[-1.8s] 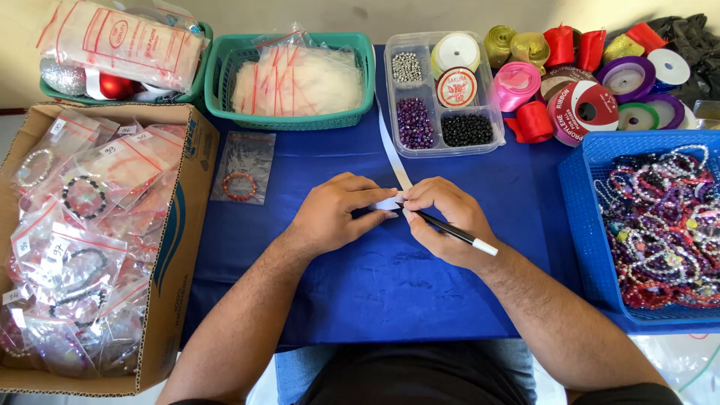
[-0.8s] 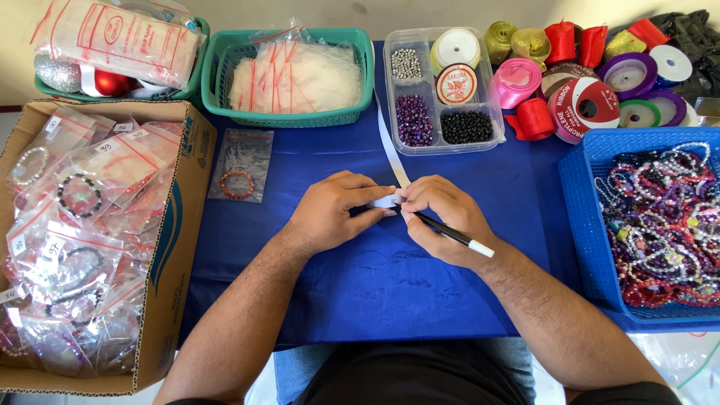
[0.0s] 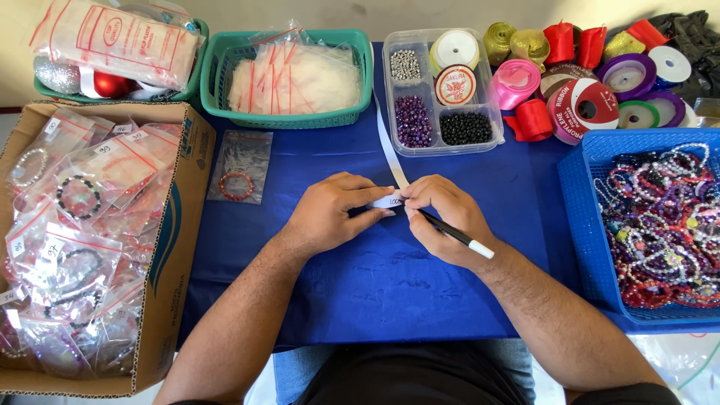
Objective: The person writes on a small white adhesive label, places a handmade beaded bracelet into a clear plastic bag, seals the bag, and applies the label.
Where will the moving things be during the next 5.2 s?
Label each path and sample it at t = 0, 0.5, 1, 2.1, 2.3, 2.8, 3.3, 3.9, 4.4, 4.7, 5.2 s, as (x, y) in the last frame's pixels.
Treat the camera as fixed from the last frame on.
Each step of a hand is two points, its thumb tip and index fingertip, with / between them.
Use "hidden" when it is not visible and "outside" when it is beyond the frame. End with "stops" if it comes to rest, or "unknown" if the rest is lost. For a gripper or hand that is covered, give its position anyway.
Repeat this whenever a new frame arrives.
black pen with white cap: (449, 230) (511, 178) (483, 178) stops
roll of white labels: (376, 202) (374, 201) (378, 196) (384, 175) (365, 156) (369, 165) (377, 151) stops
small white label: (395, 200) (394, 198) (395, 193) (402, 186) (414, 173) (428, 172) (437, 167) (399, 201) (400, 200) (398, 202) (396, 205)
clear bag with red bracelet: (240, 170) (240, 170) (240, 170) (240, 170) (240, 170) (240, 170) (240, 170) (336, 176) (384, 229) (384, 233) (385, 235)
left hand: (385, 217)/(391, 192) (385, 217)/(390, 189) (386, 211)/(390, 183) (378, 193)/(385, 166) (367, 179)/(372, 155) (368, 190)/(372, 165) (367, 161)/(358, 138) (339, 181)/(332, 180) (386, 200)/(399, 202) (386, 210)/(401, 206) (391, 213)/(400, 207)
right hand: (410, 211)/(415, 206) (496, 144)/(507, 139) (479, 170)/(477, 148) (407, 190)/(411, 180) (422, 180)/(423, 172) (428, 180)/(433, 172) (437, 178)/(445, 166) (410, 207)/(409, 200) (412, 197)/(402, 197) (408, 200)/(403, 198) (403, 206)/(407, 202)

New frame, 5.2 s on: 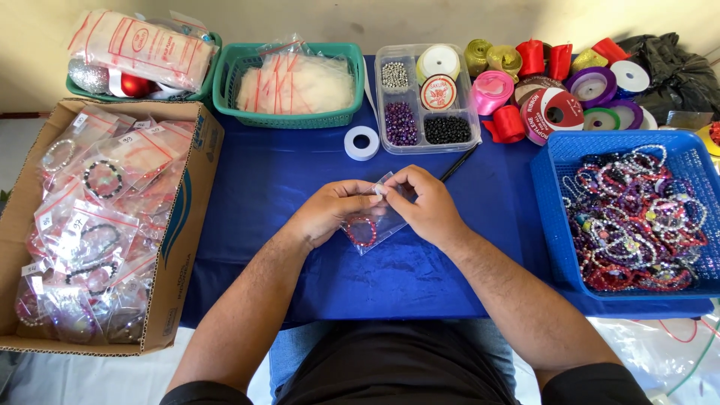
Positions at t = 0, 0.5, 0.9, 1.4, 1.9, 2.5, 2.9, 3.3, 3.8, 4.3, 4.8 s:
clear bag with red bracelet: (370, 222) (372, 220) (371, 221) (364, 198) (118, 132) (161, 151) hidden hidden hidden hidden hidden
silver bracelet with colorful charms: hidden hidden hidden hidden hidden hidden hidden hidden (606, 233) (644, 221) (662, 183)
left hand: (374, 196)/(384, 193) (375, 195)/(379, 198) (372, 193)/(380, 195) (361, 174)/(364, 178) (136, 131)/(95, 106) (180, 162)/(151, 130) (187, 139)/(168, 95) (387, 203)/(375, 204) (383, 203)/(372, 204) (380, 205)/(371, 204) (385, 203)/(377, 201)
right hand: (386, 191)/(389, 188) (392, 184)/(391, 165) (389, 188)/(392, 164) (400, 180)/(409, 159) (397, 181)/(403, 165) (395, 187)/(400, 172) (392, 191)/(395, 177) (477, 175)/(488, 161) (612, 241)/(636, 239) (672, 206)/(675, 210) (717, 165)/(705, 175)

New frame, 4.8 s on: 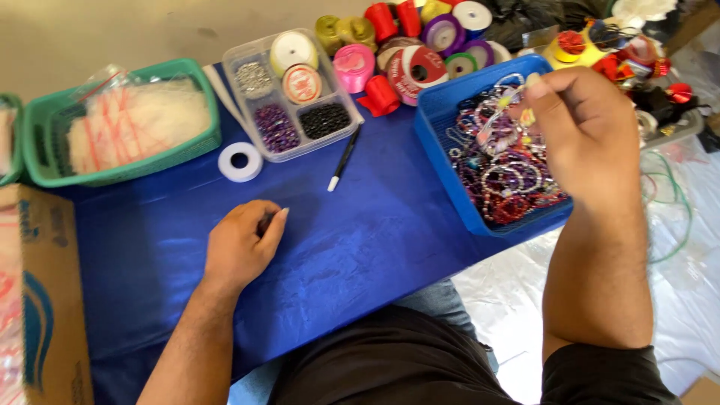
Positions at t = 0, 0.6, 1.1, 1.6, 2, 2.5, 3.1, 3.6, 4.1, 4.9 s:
silver bracelet with colorful charms: (504, 116) (302, 198) (286, 197) (281, 214) (280, 220) (283, 234) (285, 235) (288, 237) (285, 240) (282, 241)
small clear zip bag: hidden hidden hidden hidden hidden hidden hidden (115, 114) (96, 106) (273, 219)
left hand: (283, 216)/(275, 217) (295, 224)/(299, 214) (282, 225)/(279, 211) (282, 215)/(273, 202) (277, 212)/(275, 198) (275, 225)/(273, 224) (210, 162)/(204, 168) (117, 135)/(103, 131) (75, 115)/(70, 109) (275, 223)/(272, 216)
right hand: (536, 87)/(533, 98) (305, 157)/(304, 172) (289, 191)/(280, 174) (288, 196)/(292, 209) (282, 225)/(275, 217) (289, 229)/(289, 219) (288, 221)/(291, 216) (292, 221)/(293, 217) (292, 216)/(292, 211) (296, 205)/(299, 213)

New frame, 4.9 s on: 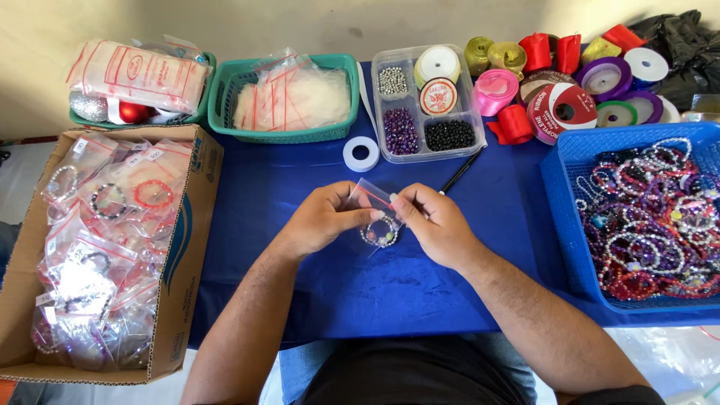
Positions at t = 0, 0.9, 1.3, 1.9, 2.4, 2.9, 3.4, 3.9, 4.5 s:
silver bracelet with colorful charms: (379, 231) (379, 231) (379, 231) (379, 231) (379, 231) (379, 231) (380, 238) (388, 222) (393, 212)
small clear zip bag: (372, 211) (366, 215) (362, 223) (367, 225) (362, 231) (360, 233) (345, 221) (348, 221) (360, 221)
left hand: (375, 216)/(373, 209) (365, 211)/(374, 212) (366, 210)/(375, 206) (367, 210)/(372, 221) (366, 207)/(374, 212) (363, 216)/(375, 213) (355, 241)/(354, 205) (354, 245)/(359, 204) (375, 247)/(372, 202)
right hand: (396, 206)/(395, 213) (383, 227)/(386, 208) (386, 220)/(388, 212) (380, 236)/(383, 217) (379, 232)/(385, 228) (380, 234)/(365, 211) (386, 240)/(387, 219) (396, 213)/(395, 211) (402, 199)/(396, 200)

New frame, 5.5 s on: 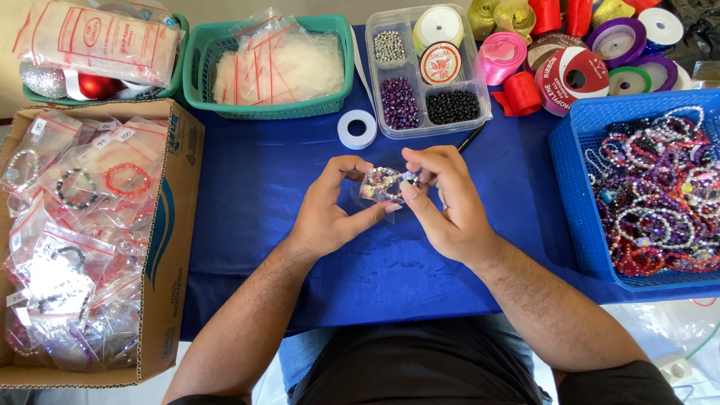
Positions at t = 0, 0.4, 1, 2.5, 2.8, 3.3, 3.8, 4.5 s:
silver bracelet with colorful charms: (387, 186) (381, 184) (375, 188) (368, 225) (370, 226) (370, 224) (373, 226) (378, 230)
small clear zip bag: (377, 188) (376, 188) (373, 191) (373, 210) (375, 212) (374, 209) (376, 209) (381, 215)
left hand: (385, 211)/(366, 166) (385, 209)/(365, 162) (384, 208)/(367, 165) (369, 180)/(376, 182) (364, 179)/(375, 180) (359, 173)/(371, 176) (367, 181)/(374, 181) (373, 185)/(374, 190)
right hand: (406, 189)/(405, 157) (404, 186)/(409, 173) (390, 207)/(379, 183) (402, 186)/(402, 189) (401, 184)/(403, 187) (403, 179)/(404, 186) (402, 180)/(404, 187) (396, 185)/(398, 188)

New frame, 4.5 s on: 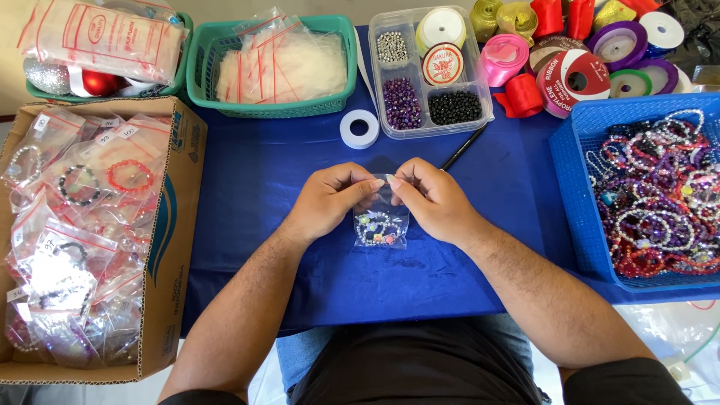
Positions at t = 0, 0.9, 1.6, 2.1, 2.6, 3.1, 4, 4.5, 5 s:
silver bracelet with colorful charms: (378, 228) (383, 231) (368, 226) (296, 197) (227, 171) stops
small clear zip bag: (380, 214) (385, 217) (372, 213) (301, 184) (232, 157) stops
silver beaded bracelet: hidden hidden hidden hidden hidden hidden (665, 225) (479, 190) (380, 212)
left hand: (373, 184)/(374, 188) (374, 183)/(382, 187) (365, 175)/(368, 178) (355, 172)/(338, 141) (370, 210)/(359, 190) (369, 204)/(361, 185) (373, 186)/(368, 169) (370, 191)/(363, 177) (340, 162)/(333, 165)
right hand: (396, 184)/(398, 187) (388, 187)/(389, 191) (388, 188)/(403, 181) (338, 229)/(325, 191) (240, 201)/(227, 156) (340, 179)/(330, 130) (659, 219)/(658, 213) (494, 177)/(498, 165) (380, 207)/(375, 191)

